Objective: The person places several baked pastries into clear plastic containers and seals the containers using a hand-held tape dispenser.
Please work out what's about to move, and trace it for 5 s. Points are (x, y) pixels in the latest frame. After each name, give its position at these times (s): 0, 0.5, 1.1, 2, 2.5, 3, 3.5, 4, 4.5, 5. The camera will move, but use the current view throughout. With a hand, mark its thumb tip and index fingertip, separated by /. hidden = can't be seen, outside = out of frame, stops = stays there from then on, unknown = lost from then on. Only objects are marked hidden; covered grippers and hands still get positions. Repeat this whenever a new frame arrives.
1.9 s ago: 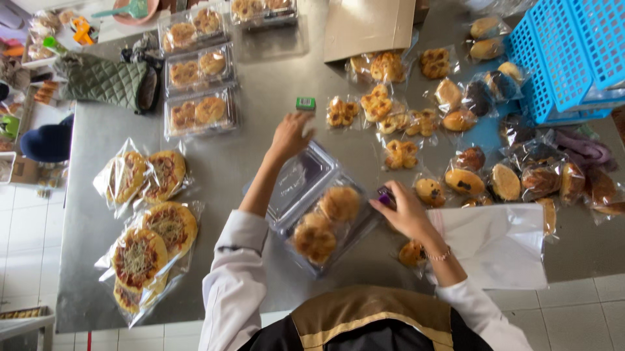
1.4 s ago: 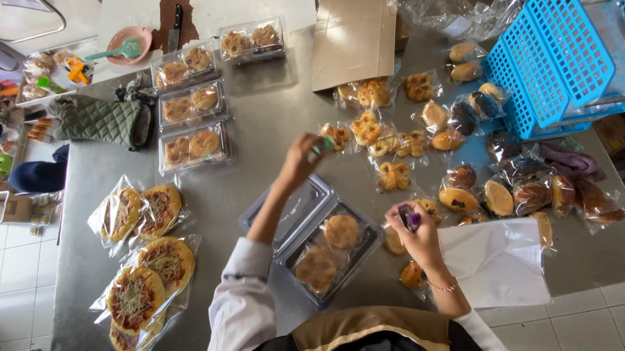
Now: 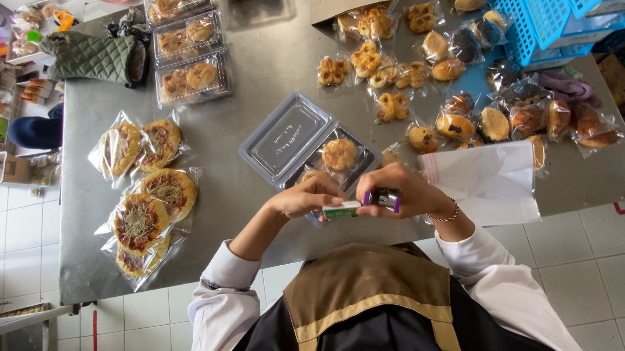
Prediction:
purple stapler: (383, 199) (347, 196) (331, 209) (341, 199) (346, 199) (342, 191) (358, 182) (370, 180) (370, 171) (367, 174)
small green staple box: (341, 209) (309, 210) (295, 208) (307, 202) (311, 199) (318, 203) (319, 197) (292, 201) (268, 205) (261, 214)
left hand: (338, 202)/(347, 207) (316, 195)/(331, 199) (310, 204)/(317, 203) (321, 198)/(325, 191) (323, 196)/(326, 189) (334, 204)/(326, 190) (337, 200)/(328, 191) (309, 190)/(314, 185) (276, 195)/(265, 191) (362, 177)/(362, 185)
right hand: (362, 215)/(368, 203) (329, 207)/(336, 195) (329, 206)/(322, 194) (327, 194)/(331, 187) (325, 200)/(336, 186) (326, 196)/(331, 185) (340, 184)/(336, 181) (349, 182)/(348, 181) (351, 179)/(353, 180) (376, 152)/(378, 147)

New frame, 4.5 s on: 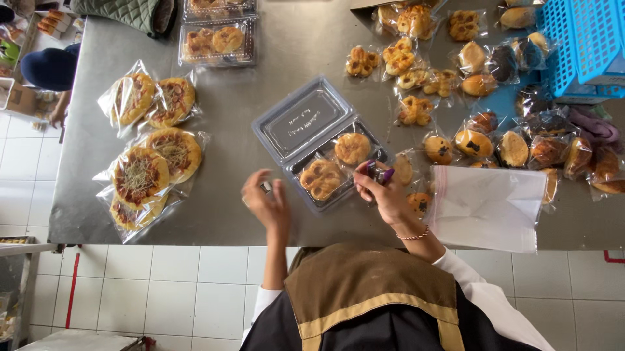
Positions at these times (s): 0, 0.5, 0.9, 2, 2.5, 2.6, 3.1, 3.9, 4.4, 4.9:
purple stapler: (377, 173) (373, 175) (342, 184) (344, 185) (324, 169) (330, 175) (351, 182) (355, 184) (357, 188) (358, 193)
left hand: (276, 178)/(265, 172) (366, 177)/(364, 186) (309, 157)/(326, 158) (330, 159)/(345, 171) (307, 149)/(329, 162) (313, 150)/(335, 162) (338, 154)/(353, 160) (342, 155)/(358, 157) (346, 156)/(360, 164) (343, 166)/(357, 168)
right hand: (356, 177)/(357, 178) (388, 155)/(390, 151) (379, 196)/(382, 197) (345, 176)/(351, 170) (341, 213)/(344, 206) (348, 215)/(349, 208) (355, 171)/(355, 163) (360, 179)/(359, 174) (363, 181)/(359, 175) (376, 169)/(375, 148)

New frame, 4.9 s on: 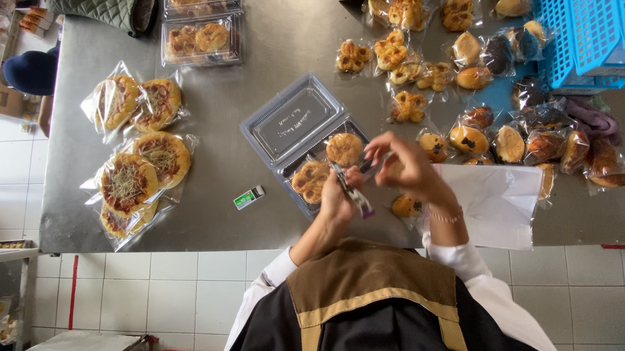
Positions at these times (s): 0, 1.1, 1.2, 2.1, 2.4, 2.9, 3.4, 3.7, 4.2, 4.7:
purple stapler: (352, 191) (393, 179) (406, 181) (376, 181) (376, 181) (400, 168) (406, 157) (407, 163) (407, 169) (406, 170)
clear plastic clamshell container: (328, 166) (328, 166) (328, 166) (331, 166) (332, 166) (328, 174) (340, 180) (339, 197) (339, 202) (341, 204)
left hand: (336, 164)/(350, 166) (375, 179)/(371, 188) (333, 162)/(329, 155) (344, 152)/(311, 143) (331, 163)/(317, 147) (314, 161)/(315, 123) (341, 177)/(315, 127) (338, 185)/(338, 136) (340, 173)/(340, 157) (348, 178)/(348, 157)
right hand: (367, 171)/(366, 147) (382, 173)/(374, 159) (401, 161)/(395, 153) (357, 181)/(369, 178) (360, 180)/(371, 176) (404, 155)/(393, 160) (383, 169)/(391, 147) (385, 173)/(384, 152) (416, 168)/(388, 156) (394, 188)/(390, 168)

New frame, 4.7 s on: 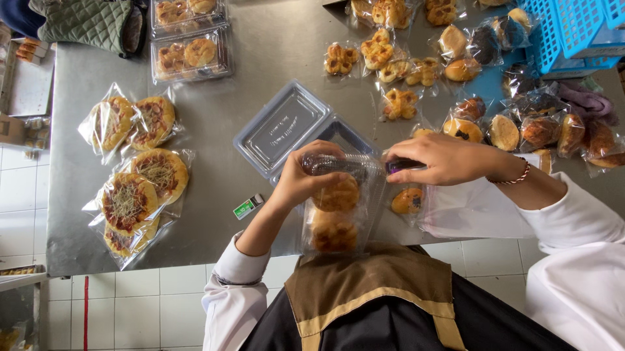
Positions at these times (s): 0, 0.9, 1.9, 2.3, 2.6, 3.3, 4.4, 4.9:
purple stapler: (402, 166) (363, 155) (379, 154) (385, 155) (386, 148) (463, 15) (417, 145) (424, 125)
clear plastic clamshell container: (339, 205) (348, 97) (370, 60) (296, 42) (258, 21) outside stops
clear plastic clamshell container: (305, 140) (305, 140) (305, 140) (305, 140) (305, 140) (305, 140) (328, 115) (329, 119)
wrapped pale oval bun: (452, 42) (452, 42) (452, 42) (452, 42) (452, 42) (445, 31) (308, 152) (307, 157)
wrapped bun with chocolate topping: (424, 135) (424, 135) (424, 135) (424, 135) (424, 135) (424, 135) (416, 134) (407, 146)
left hand: (345, 178)/(343, 158) (307, 139)/(305, 134) (337, 85)/(331, 87) (250, 42)/(250, 38) (301, 45)/(287, 17) (274, 14)/outside (326, 149)/(310, 127) (329, 167)/(302, 135)
right hand: (391, 184)/(386, 165) (368, 157)/(363, 168) (384, 142)/(372, 156) (390, 143)/(377, 155) (394, 134)/(381, 150) (443, 18)/(457, 14) (414, 150)/(418, 121) (410, 131)/(423, 132)

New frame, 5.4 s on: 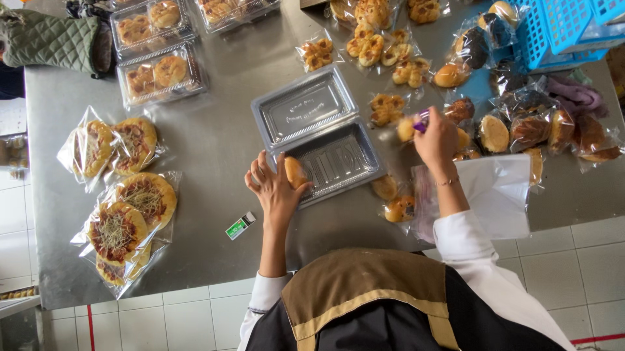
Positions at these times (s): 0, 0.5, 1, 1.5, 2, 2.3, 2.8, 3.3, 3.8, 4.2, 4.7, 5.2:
purple stapler: (421, 121) (323, 146) (387, 86) (507, 79) (534, 125) (414, 161) (354, 161) (370, 125) (353, 130) (410, 3) (408, 0) (348, 146)
wrapped pale oval bun: (294, 173) (294, 174) (278, 169) (277, 164) hidden hidden hidden (283, 178) (283, 178) hidden hidden hidden
wrapped bun with chocolate topping: (405, 129) (314, 164) (309, 165) (307, 162) (313, 160) (312, 165) (307, 168) (306, 172) (306, 172) (306, 172) hidden hidden
wrapped dark chocolate bun: (472, 47) (472, 47) (472, 47) (509, 69) (538, 112) (396, 140) (344, 143) (344, 155) (344, 155) (344, 155) (344, 155) hidden
wrapped glossy brown bun: (529, 132) (529, 132) (529, 132) (488, 148) (445, 164) (417, 175) (327, 163) (325, 163) (325, 163) (325, 163) (325, 163) hidden
wrapped flower-shaped pastry: (387, 109) (387, 109) (387, 109) (387, 109) (387, 109) (387, 109) (387, 109) (390, 111) (320, 146) (275, 174) (283, 163) (302, 165)
wrapped round golden pastry: hidden hidden hidden hidden hidden hidden hidden hidden hidden hidden (392, 12) (333, 145)
left hand: (313, 187)/(283, 156) (305, 179)/(282, 158) (317, 175)/(317, 151) (317, 169)/(317, 149) (319, 171)/(310, 147) (322, 174)/(300, 149) (320, 177)/(297, 163) (294, 189)/(273, 170) (310, 163)/(291, 132) (277, 175)/(260, 156) (284, 163)/(263, 148) (295, 167)/(292, 150)
right hand: (416, 121)/(426, 119) (325, 152)/(328, 138) (384, 81)/(397, 76) (491, 78)/(527, 70) (516, 121)/(555, 117) (385, 164)/(403, 139) (336, 162)/(360, 137) (359, 125)/(371, 110) (341, 161)/(329, 103) (403, 11)/(407, 5) (394, 14)/(406, 6) (342, 147)/(334, 126)

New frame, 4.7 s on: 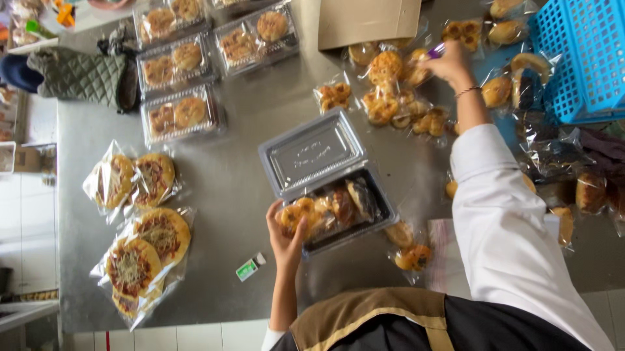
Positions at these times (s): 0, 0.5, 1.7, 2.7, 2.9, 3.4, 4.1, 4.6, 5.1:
purple stapler: (436, 52) (370, 208) hidden (361, 239) (359, 240) (356, 230) (380, 266) (392, 267) (399, 267)
clear plastic clamshell container: (327, 181) (327, 181) (328, 198) (347, 237) (345, 240) (346, 235) (349, 235) (351, 226) (353, 229)
wrapped flower-shaped pastry: (301, 216) (321, 221) (319, 246) (325, 274) (325, 274) (325, 274) (329, 254) (333, 248) (338, 259)
wrapped round golden pastry: (420, 66) (356, 221) (360, 240) (366, 261) (366, 261) (366, 261) (366, 244) (368, 227) (369, 228)
left hand: (303, 219)/(281, 202) (314, 223)/(311, 205) (265, 161)/(260, 156) (324, 261)/(310, 244) (323, 266)/(313, 245) (323, 259)/(317, 238) (330, 254)/(324, 214) (356, 222)/(326, 211) (341, 251)/(335, 199)
right hand: (420, 64)/(433, 57) (363, 207)/(356, 188) (329, 246)/(338, 216) (340, 237)/(349, 220) (338, 242)/(346, 219) (337, 232)/(344, 211) (363, 265)/(365, 252) (376, 262)/(379, 252) (382, 263)/(395, 247)

